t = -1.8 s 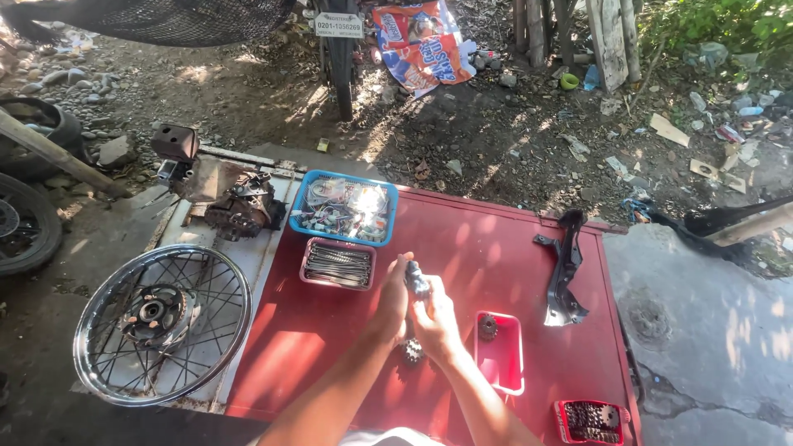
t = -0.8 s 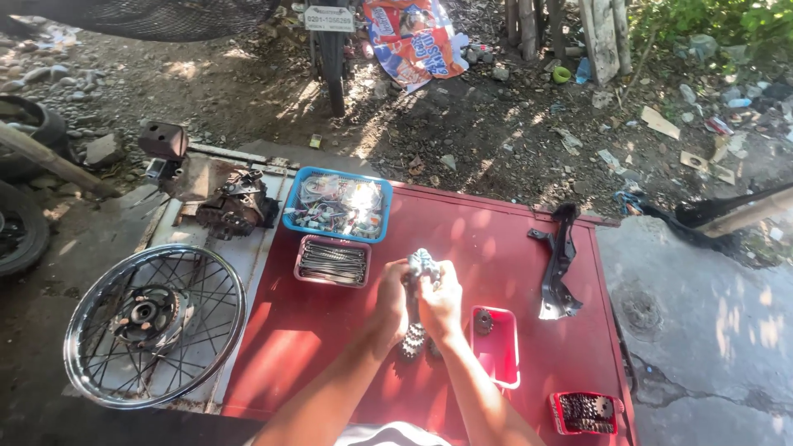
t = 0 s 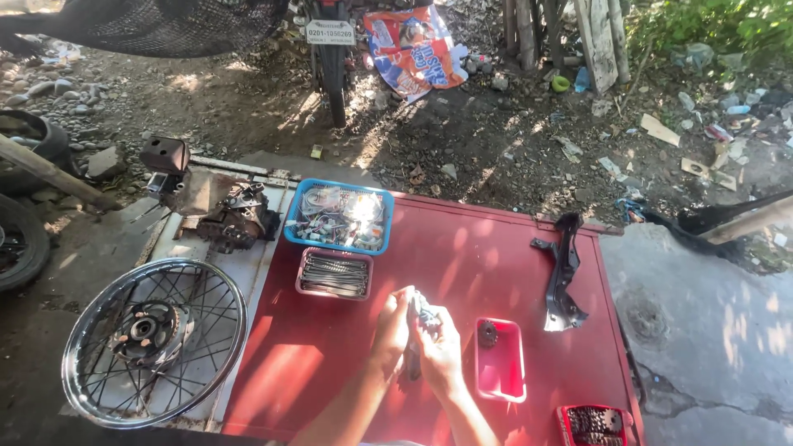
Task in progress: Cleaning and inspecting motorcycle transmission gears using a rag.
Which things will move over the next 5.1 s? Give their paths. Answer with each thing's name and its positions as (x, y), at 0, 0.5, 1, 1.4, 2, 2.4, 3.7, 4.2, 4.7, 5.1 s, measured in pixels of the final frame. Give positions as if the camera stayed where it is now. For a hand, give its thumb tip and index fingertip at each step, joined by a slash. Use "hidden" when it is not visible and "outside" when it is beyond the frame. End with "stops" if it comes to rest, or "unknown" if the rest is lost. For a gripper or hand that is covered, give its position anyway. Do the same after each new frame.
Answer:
blue-grey rag: (425, 312) (434, 304) (420, 296) (411, 297) (425, 287) (408, 301) (395, 310) (406, 295) (418, 304) (420, 307)
small metal transmission gear: hidden hidden (410, 291) (397, 286) (414, 282) (402, 290) (393, 296) (400, 282) (406, 288) (412, 294)
left hand: (408, 298)/(415, 297) (417, 301)/(423, 303) (402, 286)/(413, 291) (388, 282)/(403, 294) (401, 279)/(409, 289) (391, 275)/(401, 282) (382, 291)/(388, 289) (386, 283)/(395, 279) (401, 280)/(412, 279) (401, 283)/(414, 284)
right hand: (419, 329)/(421, 314) (425, 317)/(428, 313) (419, 311)/(420, 306) (396, 301)/(401, 301) (419, 298)/(424, 288) (397, 312)/(402, 307) (380, 315)/(385, 323) (396, 308)/(398, 313) (409, 324)/(410, 322) (414, 331)/(416, 324)

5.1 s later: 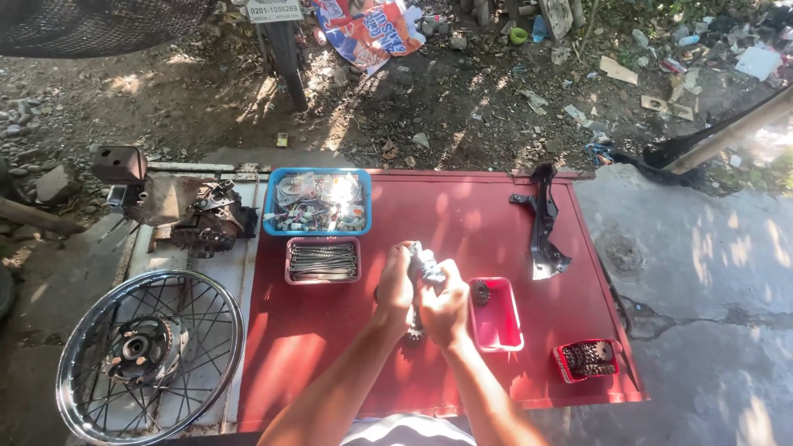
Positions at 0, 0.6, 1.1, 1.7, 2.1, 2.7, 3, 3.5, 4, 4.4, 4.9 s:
blue-grey rag: (425, 265) (431, 264) (423, 277) (414, 282) (433, 269) (418, 277) (438, 265) (463, 274) (496, 247) (480, 251) (448, 262)
small metal transmission gear: (415, 254) (419, 257) (412, 264) (408, 266) (413, 276) hidden hidden hidden hidden hidden hidden
left hand: (403, 245)/(415, 244) (408, 247)/(419, 253) (400, 247)/(413, 252) (395, 248)/(408, 253) (402, 256)/(412, 258) (387, 246)/(408, 251) (412, 237)/(437, 242) (449, 243)/(469, 236) (470, 225)/(484, 238) (448, 233)/(478, 239) (438, 233)/(458, 225)
right hand: (423, 288)/(424, 281) (432, 284)/(434, 280) (423, 291)/(425, 287) (412, 301)/(414, 296) (425, 287)/(427, 282) (411, 286)/(414, 272) (427, 278)/(426, 266) (461, 286)/(456, 278) (491, 260)/(487, 258) (473, 262)/(473, 255) (451, 277)/(446, 264)

